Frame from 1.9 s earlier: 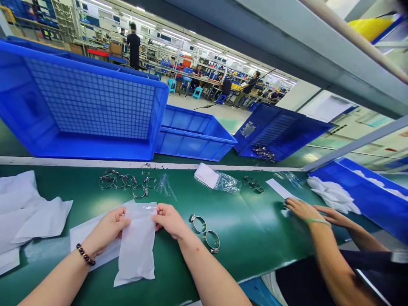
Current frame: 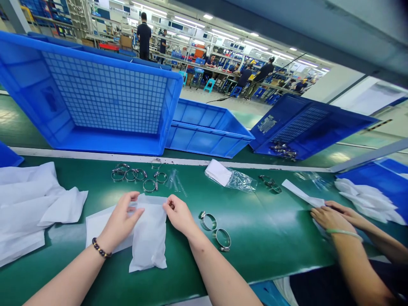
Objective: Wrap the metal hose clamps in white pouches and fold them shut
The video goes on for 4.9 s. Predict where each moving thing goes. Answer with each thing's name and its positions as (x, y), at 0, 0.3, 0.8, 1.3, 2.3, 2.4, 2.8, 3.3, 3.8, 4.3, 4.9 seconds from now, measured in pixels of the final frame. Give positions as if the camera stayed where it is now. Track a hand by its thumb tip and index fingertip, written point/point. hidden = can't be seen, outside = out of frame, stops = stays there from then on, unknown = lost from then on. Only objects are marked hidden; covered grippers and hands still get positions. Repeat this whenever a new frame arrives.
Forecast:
clear adhesive backing strip: hidden hidden hidden hidden (151, 196) (159, 194) (176, 186) (173, 178) hidden hidden hidden
left hand: (143, 207)/(141, 195) (145, 208)/(132, 190) (145, 207)/(140, 212) (144, 208)/(143, 207) (140, 209)/(142, 203) (140, 209)/(142, 203) (139, 208)/(142, 203) (137, 209)/(139, 211) stops
right hand: (165, 205)/(169, 209) (164, 203)/(169, 207) (164, 205)/(169, 206) (164, 203)/(161, 199) (160, 190)/(158, 194) (167, 187)/(165, 190) (182, 175)/(181, 178) (176, 166)/(176, 167) (181, 161)/(181, 164) (183, 169)/(181, 165) (190, 186)/(189, 179)

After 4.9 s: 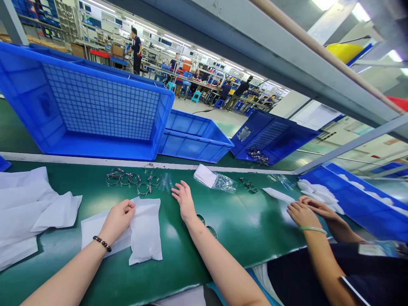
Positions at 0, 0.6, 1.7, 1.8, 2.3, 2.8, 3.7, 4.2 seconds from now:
white pouch: (145, 232) (145, 233) (147, 242) stops
left hand: (134, 211)/(134, 213) (137, 207)/(132, 210) (132, 238)/(134, 243) (133, 241)/(133, 247) (129, 248)/(139, 255) (134, 253)/(141, 259) (136, 255)/(140, 259) (138, 259)/(139, 262)
right hand: (183, 187)/(181, 182) (155, 214)/(155, 210) (167, 234)/(167, 233) (169, 236)/(167, 237) (170, 234)/(165, 239) (166, 249)/(168, 238) (169, 248)/(173, 243) (167, 252)/(169, 244)

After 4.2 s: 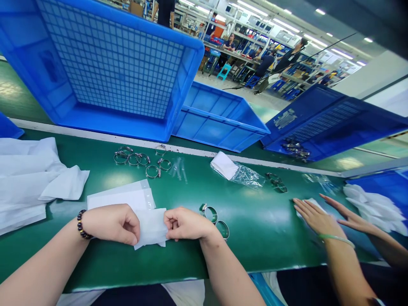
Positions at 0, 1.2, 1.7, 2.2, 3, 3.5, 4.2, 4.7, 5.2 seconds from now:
white pouch: (151, 228) (151, 229) (148, 233) (159, 218) (155, 221) stops
left hand: (136, 244)/(138, 246) (137, 237)/(131, 245) (134, 230)/(128, 234) (148, 220)/(144, 221) (147, 212)/(144, 214) (149, 210)/(148, 210) (153, 207)/(150, 213) (152, 205)/(151, 211) (151, 204)/(149, 210)
right hand: (169, 239)/(172, 232) (161, 224)/(165, 210) (153, 219)/(153, 221) (164, 206)/(169, 210) (160, 216)/(166, 217) (161, 215)/(168, 218) (161, 209)/(162, 202) (161, 210)/(154, 207) (160, 209)/(154, 210)

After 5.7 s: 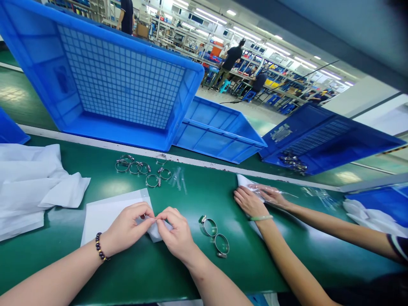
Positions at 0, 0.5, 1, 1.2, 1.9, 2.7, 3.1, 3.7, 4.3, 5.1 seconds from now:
white pouch: (155, 232) (152, 236) (152, 230) (150, 211) (145, 204) outside hidden hidden hidden hidden
metal hose clamp: (221, 245) (221, 245) (221, 245) (221, 245) (221, 245) (221, 245) (221, 245) (217, 232) (213, 218) (161, 220)
metal hose clamp: (208, 226) (208, 226) (208, 226) (208, 226) (208, 226) (208, 226) (208, 226) (208, 226) (208, 226) (199, 219)
left hand: (152, 217)/(152, 224) (152, 215)/(151, 219) (152, 209)/(144, 221) (144, 195)/(141, 205) unknown
right hand: (159, 220)/(156, 224) (161, 219)/(163, 225) (168, 208)/(163, 210) (161, 221)/(154, 208) (148, 226)/(147, 232) (155, 223)/(152, 228) (158, 218)/(156, 219) (201, 214)/(200, 218) (219, 234)/(213, 235) (206, 212)/(204, 216)

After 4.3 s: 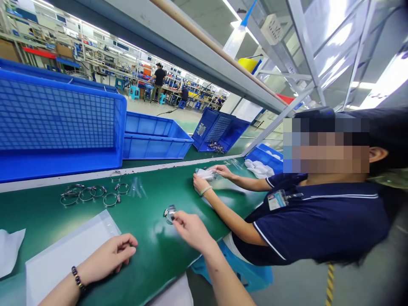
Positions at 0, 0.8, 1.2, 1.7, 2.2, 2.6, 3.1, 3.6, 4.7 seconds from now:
white pouch: (70, 253) (70, 253) (70, 253) (70, 253) (70, 253) (70, 253) (70, 253) (70, 253) (81, 261)
metal hose clamp: (170, 212) (125, 234) (111, 232) (110, 232) (109, 233) (110, 240) (114, 226) (122, 218) hidden
metal hose clamp: (171, 218) (164, 219) (130, 204) (115, 232) (116, 239) (115, 241) (118, 229) (125, 220) hidden
left hand: (138, 246)/(136, 250) (129, 234)/(132, 230) (113, 221)/(108, 231) (109, 219)/(107, 235) (119, 223)/(117, 231) (114, 221)/(115, 232) (104, 217)/(110, 216) (99, 246)/(102, 251) (106, 247)/(111, 246)
right hand: (177, 222)/(174, 225) (167, 210)/(166, 214) (130, 209)/(129, 207) (112, 241)/(116, 240) (111, 247)/(113, 247) (113, 244)/(115, 250) (118, 235)/(121, 239) (129, 227)/(127, 234) (122, 261)/(123, 269)

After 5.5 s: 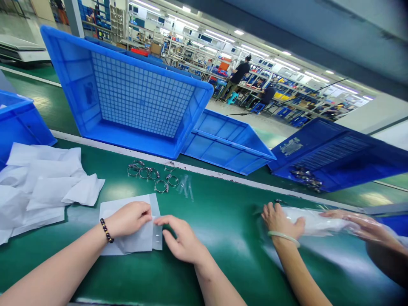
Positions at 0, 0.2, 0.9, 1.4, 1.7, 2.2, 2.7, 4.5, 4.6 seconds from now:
white pouch: (136, 233) (140, 229) (147, 229) (158, 222) (162, 222) (162, 233) (158, 234) (151, 229) (150, 230)
clear adhesive backing strip: hidden hidden hidden (167, 196) (168, 195) (161, 200) (161, 200) (184, 181) (184, 181)
left hand: (151, 216)/(146, 223) (150, 216)/(144, 220) (149, 203)/(144, 211) (158, 211)/(160, 206) (159, 211)/(163, 208) (160, 212)/(163, 211) (153, 201)/(149, 205) (147, 204)/(149, 199) (147, 204)/(150, 199)
right hand: (167, 233)/(157, 227) (175, 221)/(172, 209) (162, 234)/(156, 223) (163, 222)/(158, 215) (166, 219)/(159, 211) (166, 222)/(158, 214) (178, 202)/(175, 202) (195, 172)/(192, 171) (194, 171)/(192, 170)

